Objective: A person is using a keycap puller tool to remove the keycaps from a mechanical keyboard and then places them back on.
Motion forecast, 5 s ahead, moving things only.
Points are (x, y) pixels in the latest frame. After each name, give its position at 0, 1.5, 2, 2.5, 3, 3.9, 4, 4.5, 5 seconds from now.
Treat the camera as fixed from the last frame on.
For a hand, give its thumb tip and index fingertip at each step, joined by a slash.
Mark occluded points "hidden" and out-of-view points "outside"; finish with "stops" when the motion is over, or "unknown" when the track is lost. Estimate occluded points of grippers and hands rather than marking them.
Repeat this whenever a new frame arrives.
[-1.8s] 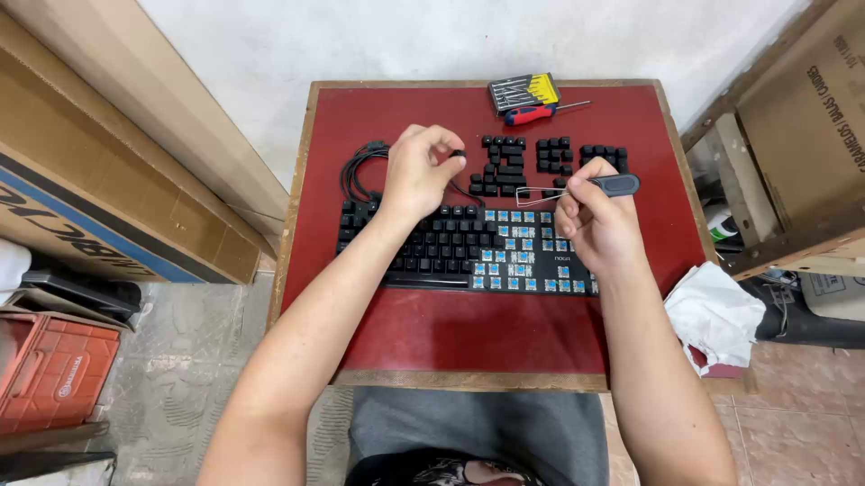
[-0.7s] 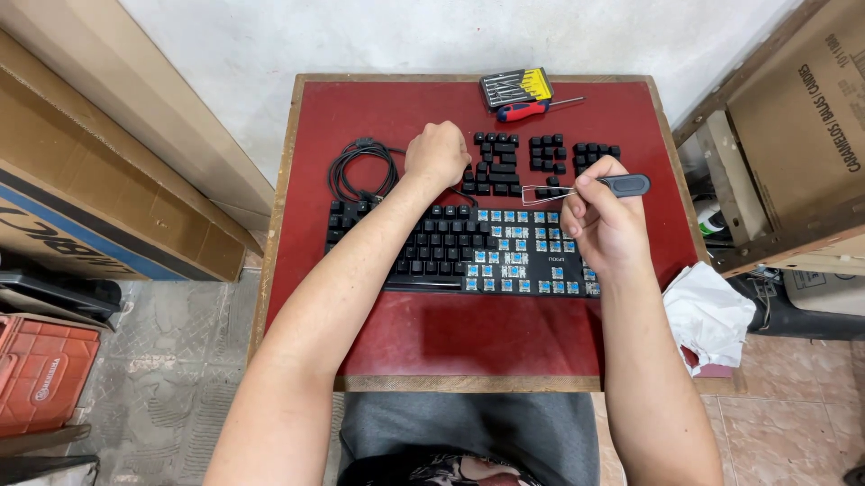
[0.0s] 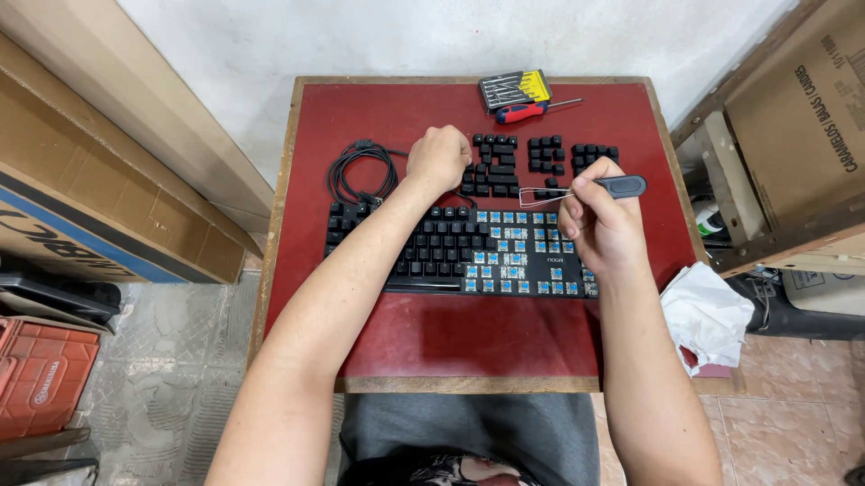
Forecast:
wire keycap puller with black handle: (585, 190) (511, 224) (518, 217) (518, 217) (518, 218) (519, 219) (518, 217) (523, 215) (530, 209)
left hand: (465, 157)/(468, 163) (468, 262)/(473, 265) (486, 288)/(488, 260) (476, 268)/(486, 251) (475, 254)/(477, 253) (470, 255)/(475, 260) (468, 262)/(474, 261) (481, 277)/(486, 256) (478, 259)/(481, 239)
right hand: (578, 179)/(580, 181) (504, 211)/(509, 231) (507, 206)/(515, 224) (506, 206)/(512, 224) (506, 205)/(512, 225) (507, 207)/(511, 225) (507, 207)/(511, 225) (512, 205)/(515, 224) (517, 202)/(518, 224)

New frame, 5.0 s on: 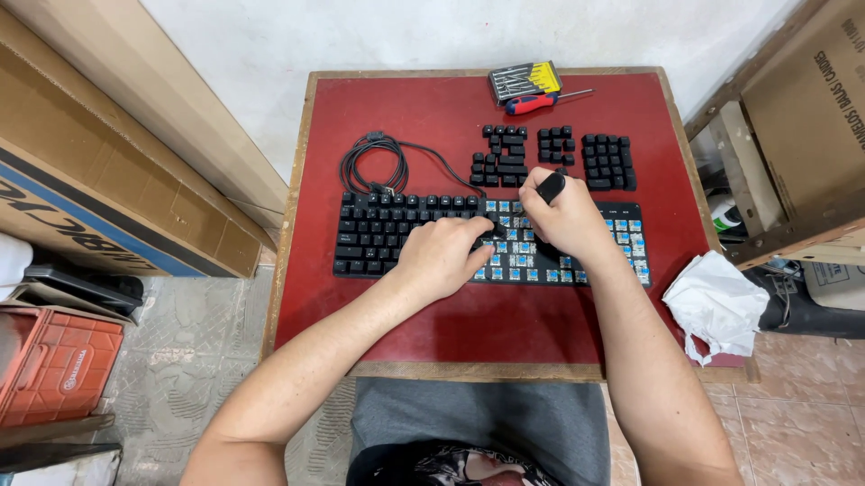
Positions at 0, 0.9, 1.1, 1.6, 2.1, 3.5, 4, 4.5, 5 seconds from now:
wire keycap puller with black handle: (538, 198) (565, 191) (581, 183) (594, 181) (593, 183) (581, 189) stops
black keycap: (497, 231) (501, 221) (512, 218) (503, 195) (488, 181) (467, 142) (467, 144) stops
left hand: (486, 248)/(489, 228) (497, 229)/(502, 217) (512, 231)/(515, 215) (500, 196)/(505, 195) (480, 172)/(493, 171) (463, 148)/(472, 137) (457, 136)/(467, 130) (465, 140)/(474, 133) (473, 140)/(485, 136)
right hand: (524, 191)/(526, 213) (547, 180)/(542, 201) (571, 170)/(561, 186) (587, 163)/(578, 177) (587, 165)/(577, 178) (579, 174)/(566, 187) stops

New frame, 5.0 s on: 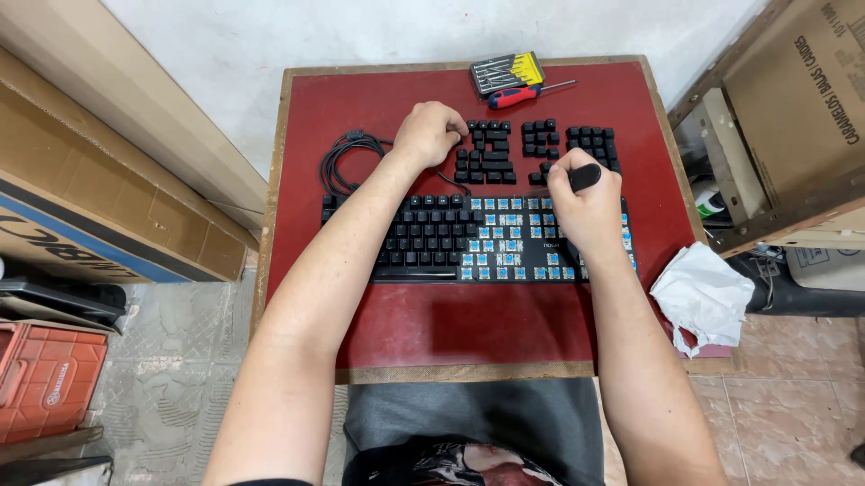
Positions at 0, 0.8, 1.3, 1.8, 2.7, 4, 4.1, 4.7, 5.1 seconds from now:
wire keycap puller with black handle: (562, 184) (564, 185) (564, 184) (564, 185) (562, 186) (580, 179) (592, 174) (660, 164) (654, 166)
left hand: (456, 134)/(467, 129) (453, 135)/(462, 132) (450, 136)/(459, 133) (453, 134)/(449, 138) (460, 133)/(465, 139) (457, 134)/(466, 130) (454, 133)/(464, 133) stops
right hand: (563, 167)/(553, 184) (561, 167)/(553, 183) (560, 167)/(553, 183) (562, 166)/(554, 184) (560, 166)/(551, 184) (577, 159)/(564, 179) (591, 156)/(578, 174) (685, 149)/(670, 159) (677, 148)/(659, 161)

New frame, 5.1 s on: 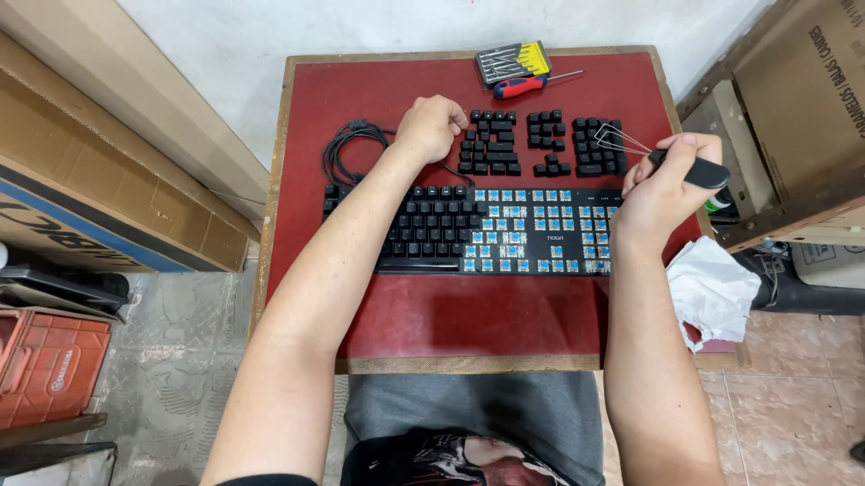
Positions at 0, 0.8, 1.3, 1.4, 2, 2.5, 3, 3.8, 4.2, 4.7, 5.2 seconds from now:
wire keycap puller with black handle: (661, 158) (650, 160) (648, 161) (647, 160) (647, 160) (644, 161) (643, 161) (643, 161) (629, 159) (543, 190) (496, 203)
left hand: (449, 126)/(468, 128) (466, 124)/(472, 132) (460, 121)/(451, 133) (456, 115)/(453, 129) (458, 124)/(454, 136) (466, 123)/(457, 136) (464, 120)/(463, 134) (464, 122)/(461, 134) (462, 127)/(459, 139) (456, 214)/(455, 215) (444, 230)/(444, 230)
right hand: (686, 140)/(667, 153) (676, 137)/(657, 154) (674, 135)/(655, 151) (675, 137)/(655, 151) (671, 137)/(652, 153) (669, 137)/(650, 153) (671, 135)/(645, 149) (673, 134)/(645, 148) (655, 133)/(630, 148) (530, 173)/(518, 185) (478, 197)/(485, 212)

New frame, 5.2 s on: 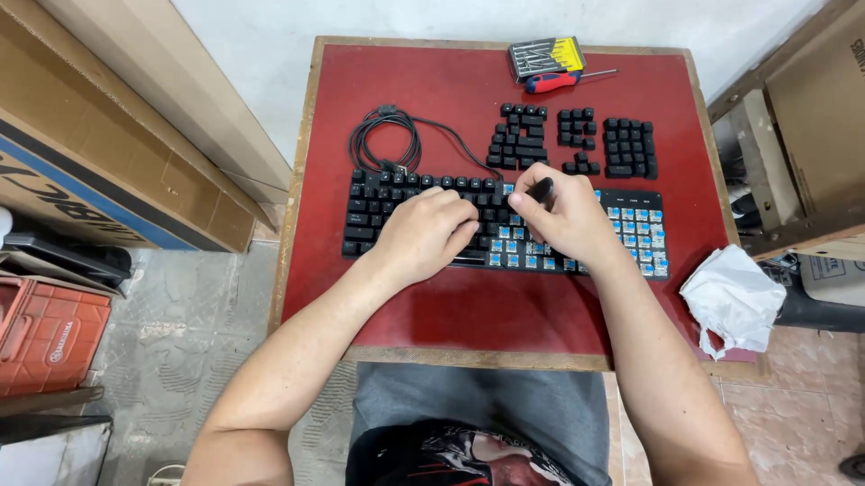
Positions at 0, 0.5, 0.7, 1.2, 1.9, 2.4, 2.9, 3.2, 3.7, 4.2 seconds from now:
wire keycap puller with black handle: (530, 197) (526, 182) (527, 182) (530, 178) (532, 178) (533, 180) (534, 179) (535, 177) (540, 174) (544, 170)
left hand: (472, 221)/(471, 222) (480, 234)/(480, 234) (486, 239)/(487, 236) (512, 272)/(504, 231) (528, 281)/(500, 231) (524, 273)/(501, 232) stops
right hand: (512, 190)/(517, 206) (515, 178)/(513, 183) (517, 180)/(514, 179) (517, 177)/(516, 179) (521, 178)/(519, 182) (527, 179)/(522, 176) (536, 174)/(526, 170) (540, 173)/(528, 170) (546, 164)/(532, 165) (554, 157)/(537, 162)

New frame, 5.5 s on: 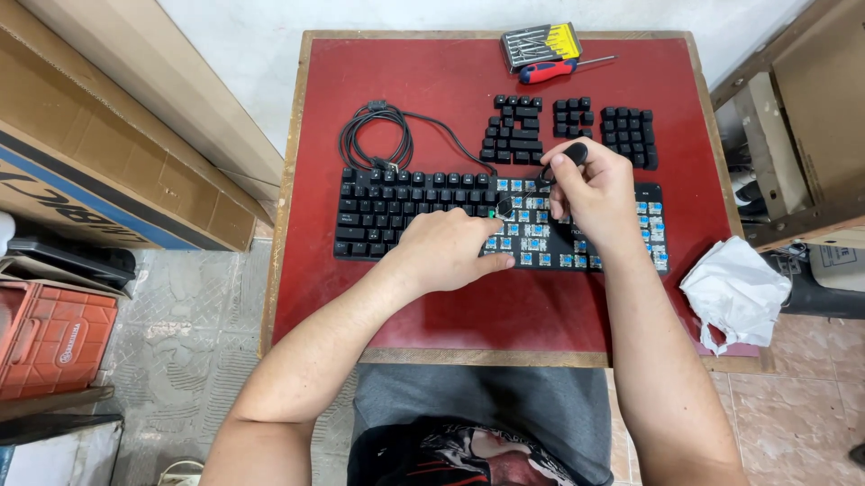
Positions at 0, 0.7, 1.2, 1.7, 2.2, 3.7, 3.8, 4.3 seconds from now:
wire keycap puller with black handle: (551, 170) (568, 165) (573, 173) (574, 169) (565, 180) (616, 164) stops
black keycap: (504, 205) (511, 194) (504, 195) (507, 188) (495, 200) (482, 178) (484, 178) hidden
left hand: (510, 259)/(495, 223) (504, 211)/(503, 199) (502, 207)/(505, 192) (511, 208)/(501, 203) (504, 199)/(502, 193) (489, 220)/(489, 215) (490, 219)/(491, 215) (490, 218)/(495, 210)
right hand: (558, 157)/(541, 159) (527, 185)/(521, 172) (509, 195)/(510, 186) (513, 191)/(513, 184) (504, 192)/(504, 181) (548, 160)/(550, 151) stops

